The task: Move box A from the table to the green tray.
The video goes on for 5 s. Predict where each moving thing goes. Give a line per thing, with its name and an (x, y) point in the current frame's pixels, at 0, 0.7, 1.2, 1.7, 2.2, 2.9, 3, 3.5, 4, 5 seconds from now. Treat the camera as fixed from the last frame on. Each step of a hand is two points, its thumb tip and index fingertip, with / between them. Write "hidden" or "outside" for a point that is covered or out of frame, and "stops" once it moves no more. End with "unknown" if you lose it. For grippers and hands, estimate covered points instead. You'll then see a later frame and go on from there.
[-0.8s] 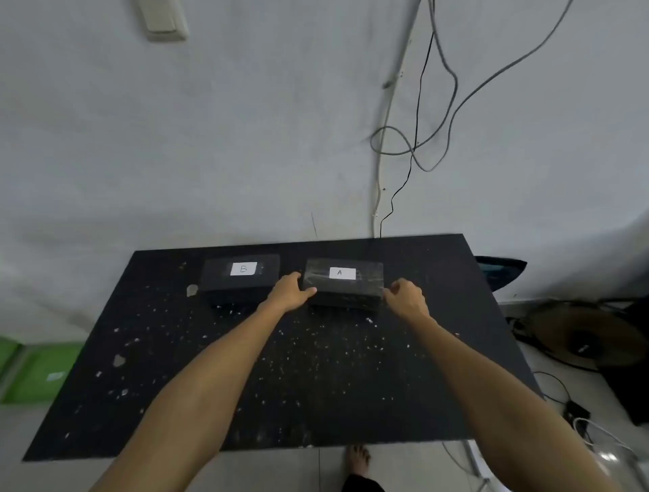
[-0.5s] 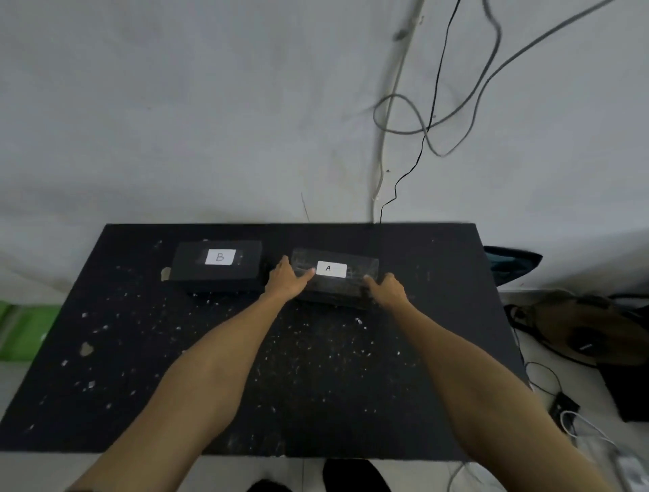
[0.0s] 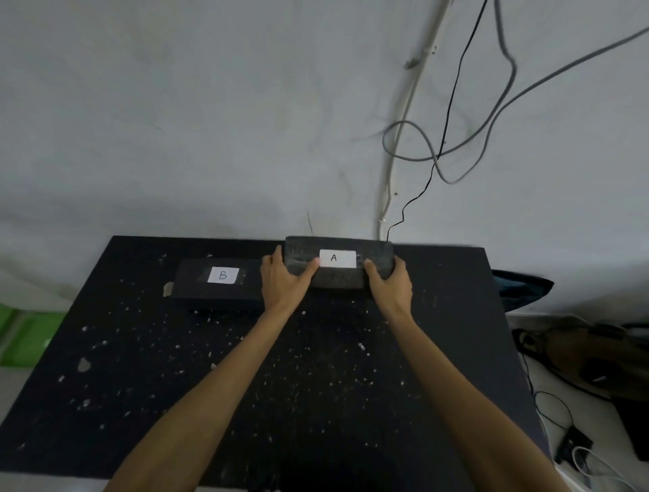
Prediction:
black wrapped box labeled A: (338, 264) (220, 195) outside outside outside outside outside (17, 337) (39, 337) (37, 339)
left hand: (319, 261)/(286, 249) (166, 195)/(124, 171) outside outside outside outside outside (1, 340)/outside (27, 341)/(22, 328) outside
right hand: (367, 260)/(391, 258) (264, 189)/(297, 162) outside outside outside outside outside (23, 335)/(43, 319) (41, 338)/(63, 325) outside

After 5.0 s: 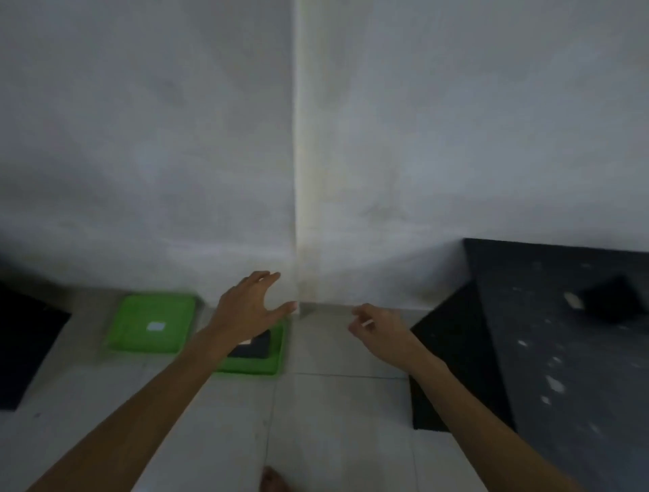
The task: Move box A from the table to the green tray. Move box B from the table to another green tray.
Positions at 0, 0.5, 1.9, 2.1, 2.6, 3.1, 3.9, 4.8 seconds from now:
black box labeled B: (615, 298) (615, 298) (616, 296) (617, 294) (609, 265) (559, 385) outside (35, 368)
left hand: (299, 302)/(279, 270) outside outside/(620, 282) outside/(631, 284) outside outside outside outside
right hand: (348, 324)/(352, 315) outside outside outside outside outside outside/(276, 447) outside/(38, 320)

